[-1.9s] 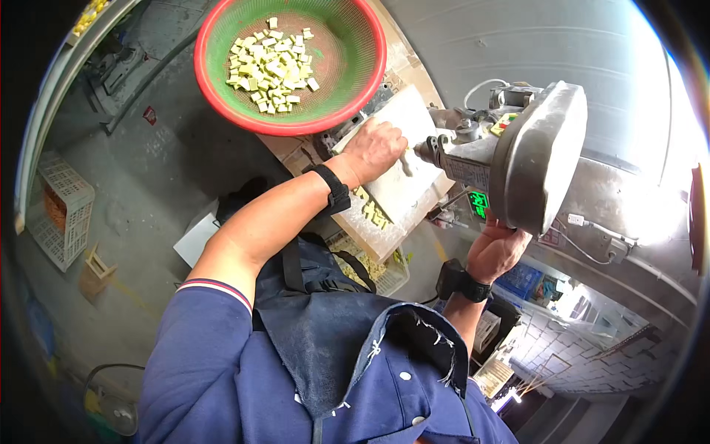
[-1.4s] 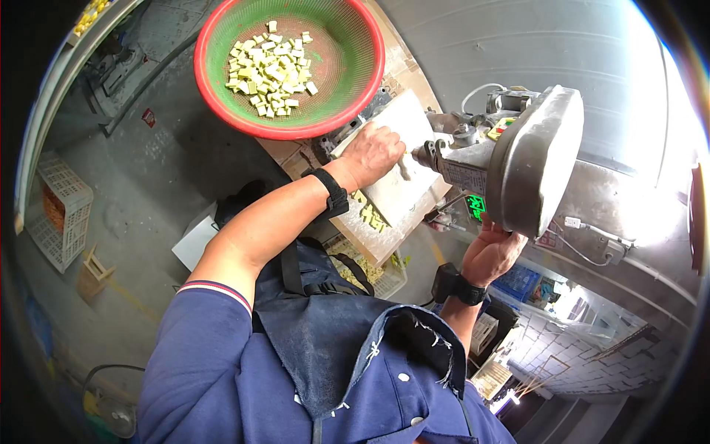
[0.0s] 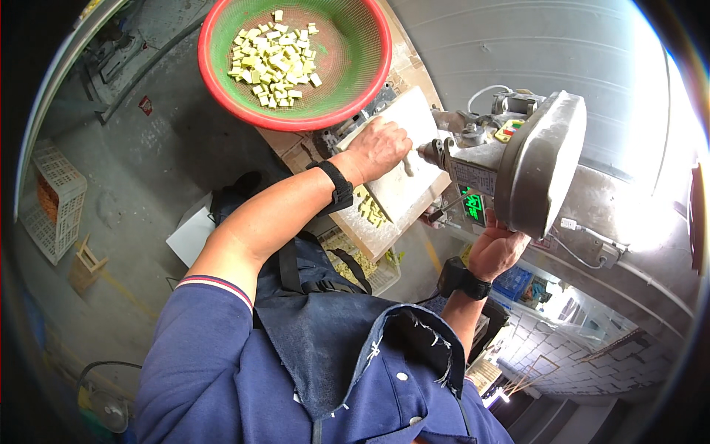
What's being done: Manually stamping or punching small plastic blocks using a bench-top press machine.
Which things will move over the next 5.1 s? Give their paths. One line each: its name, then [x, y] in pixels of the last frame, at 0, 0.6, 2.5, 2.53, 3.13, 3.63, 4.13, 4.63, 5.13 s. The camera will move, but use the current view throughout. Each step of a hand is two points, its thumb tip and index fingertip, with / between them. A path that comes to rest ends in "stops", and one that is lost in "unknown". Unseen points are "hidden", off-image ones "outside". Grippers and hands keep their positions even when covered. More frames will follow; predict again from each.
press feed handle with black knobs: [453, 204] [456, 201] [463, 191] [463, 191] [466, 188] [453, 200] [450, 211] [452, 214] [472, 192]
small pale yellow plastic block: hidden hidden hidden hidden hidden hidden [367, 164] [358, 165] [365, 199]
right hand: [530, 224]/[532, 209] [529, 226]/[530, 211] [491, 237]/[484, 229] [490, 237]/[483, 228] [472, 236]/[472, 227] [506, 226]/[505, 217] [515, 211]/[521, 200] [511, 219]/[515, 211] [394, 226]/[393, 211]

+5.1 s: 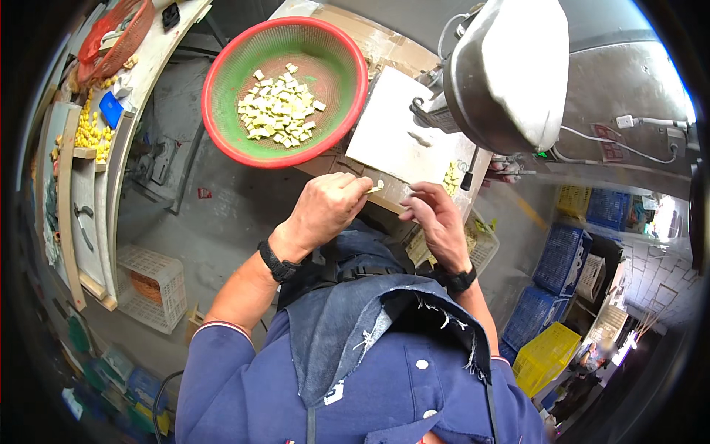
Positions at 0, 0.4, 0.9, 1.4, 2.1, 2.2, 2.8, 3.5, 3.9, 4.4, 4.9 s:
small pale yellow plastic block: [375, 189] [379, 202] [373, 200] [295, 127] hidden hidden hidden hidden hidden hidden hidden
small pale yellow plastic block: hidden hidden hidden hidden hidden hidden [437, 185] [452, 211] [425, 224] [400, 214] [398, 132]
left hand: [364, 195]/[367, 186] [363, 208]/[370, 199] [360, 206]/[361, 201] [306, 147]/[303, 121] [239, 292]/[234, 282] [242, 301]/[235, 293] [291, 267]/[283, 255] [370, 231]/[373, 218] [413, 231]/[426, 213] [389, 218]/[395, 204] [392, 138]/[394, 129]
right hand: [415, 201]/[414, 188] [393, 190]/[377, 197] [390, 188]/[372, 196] [397, 200]/[386, 202] [432, 190]/[441, 189] [433, 190]/[439, 189] [434, 186]/[441, 186] [453, 218]/[455, 214] [423, 233]/[437, 216] [401, 222]/[413, 203] [516, 201]/[515, 195]

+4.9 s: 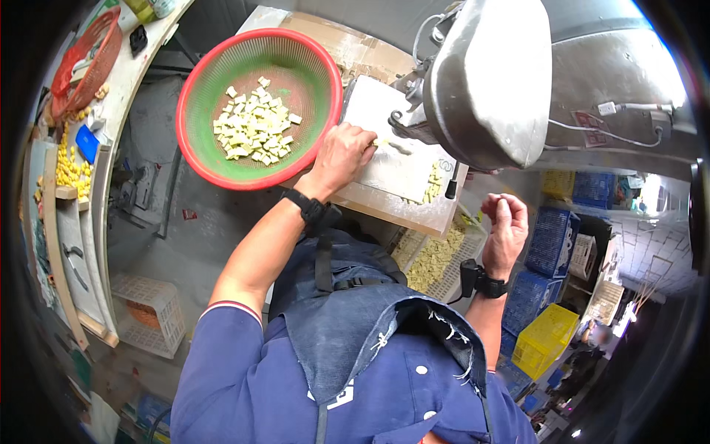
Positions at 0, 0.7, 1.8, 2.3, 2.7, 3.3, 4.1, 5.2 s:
press feed handle with black knobs: [455, 178] [453, 167] [443, 167] [444, 166] [442, 163] [437, 156] [445, 149] [457, 178]
small pale yellow plastic block: [377, 142] [390, 136] hidden [392, 135] stops
left hand: [372, 149]/[372, 140] [381, 138]/[380, 134] unknown
right hand: [502, 202]/[500, 196] [539, 144]/[536, 125] [536, 138]/[532, 121] [529, 146]/[530, 131] [514, 157]/[524, 138] [530, 164]/[525, 149] [497, 191]/[488, 178] [525, 138]/[517, 123]

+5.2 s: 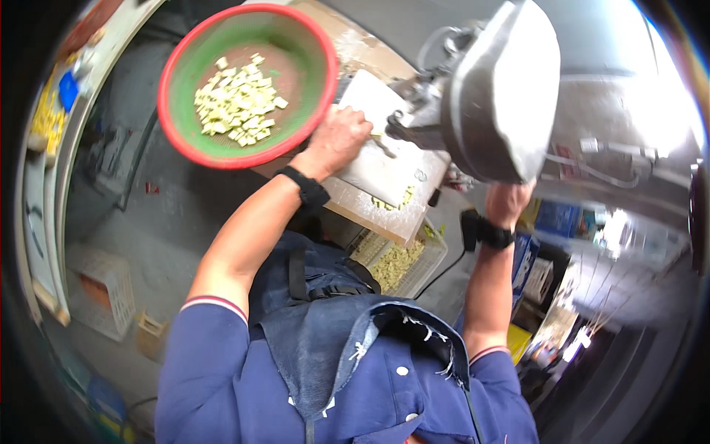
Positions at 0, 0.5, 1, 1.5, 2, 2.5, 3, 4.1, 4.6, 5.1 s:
press feed handle with black knobs: [442, 186] [450, 146] [450, 146] [450, 146] [450, 146] [450, 146] [450, 146] [440, 180] stops
small pale yellow plastic block: hidden hidden hidden [406, 181] [410, 234] [380, 238] [367, 219] [372, 135] [377, 132] [377, 132]
left hand: [361, 133]/[362, 131] [219, 133]/[216, 120] [208, 290]/[203, 284] [244, 281]/[239, 272] [358, 239]/[367, 225] [367, 241]/[379, 228] [356, 225]/[364, 212] [363, 141]/[363, 134] [366, 134]/[365, 134] unknown
right hand: [513, 157]/[505, 142] [419, 205]/[418, 202] [399, 184]/[406, 180] [407, 185]/[409, 185] [408, 237]/[415, 234] [378, 244]/[388, 232] [371, 228]/[375, 217] [531, 164]/[530, 151] [518, 153]/[521, 135] [520, 157]/[523, 140]

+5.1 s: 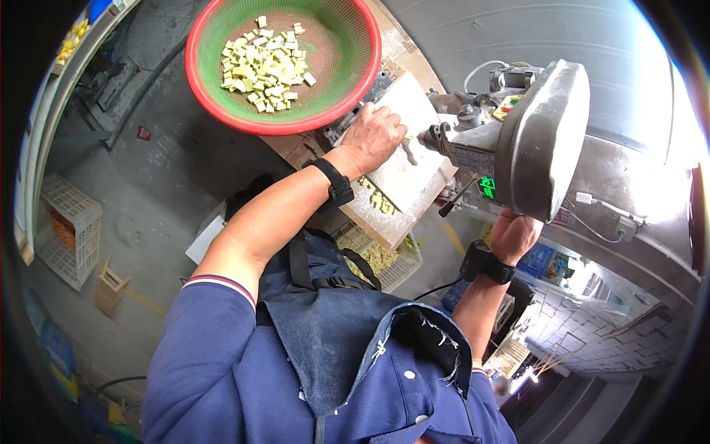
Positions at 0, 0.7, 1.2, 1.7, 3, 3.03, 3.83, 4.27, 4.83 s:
press feed handle with black knobs: [460, 194] [458, 188] [462, 178] [469, 173] [485, 183] stops
small pale yellow plastic block: [408, 136] [409, 137] [407, 137] hidden [268, 81] [268, 81] hidden hidden hidden
small pale yellow plastic block: hidden hidden hidden hidden hidden hidden [385, 206] [404, 232] [406, 249]
right hand: [533, 197]/[539, 183] [534, 209]/[536, 192] [516, 220]/[511, 211] [495, 223]/[490, 215] [431, 218]/[427, 214] [420, 221]/[417, 218] [381, 207]/[385, 208] [408, 232]/[407, 227] [406, 244]/[400, 236]

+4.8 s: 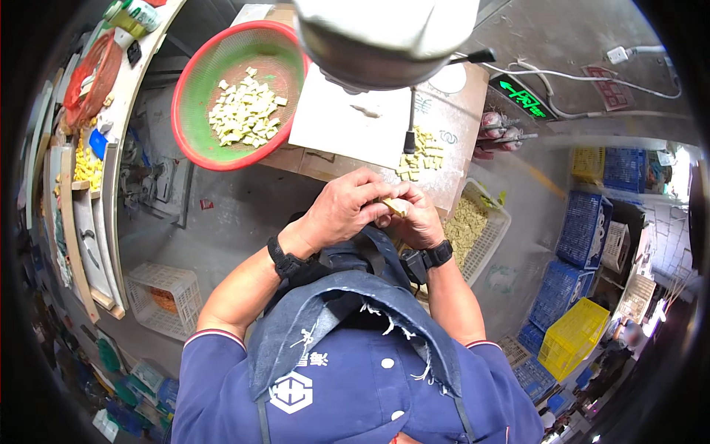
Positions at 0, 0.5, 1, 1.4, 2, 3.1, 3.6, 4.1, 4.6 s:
small pale yellow plastic block: [396, 206] [363, 190] [242, 119] hidden hidden hidden hidden hidden hidden
small pale yellow plastic block: hidden hidden hidden [411, 177] [420, 196] [365, 198] [355, 187] [353, 179] [326, 134]
left hand: [385, 212]/[397, 189] [348, 195]/[349, 182] [243, 130]/[237, 118] [243, 185]/[242, 177] [329, 224]/[332, 213] [358, 203]/[365, 189] [350, 179]/[357, 180] [339, 176]/[350, 176] [327, 146]/[324, 135]
right hand: [398, 201]/[390, 196] [365, 189]/[363, 182] [402, 196]/[401, 196] [411, 183]/[417, 176] [420, 199]/[420, 194] [369, 211]/[371, 197] [362, 193]/[360, 175] [357, 183]/[356, 174] [405, 169]/[400, 167]

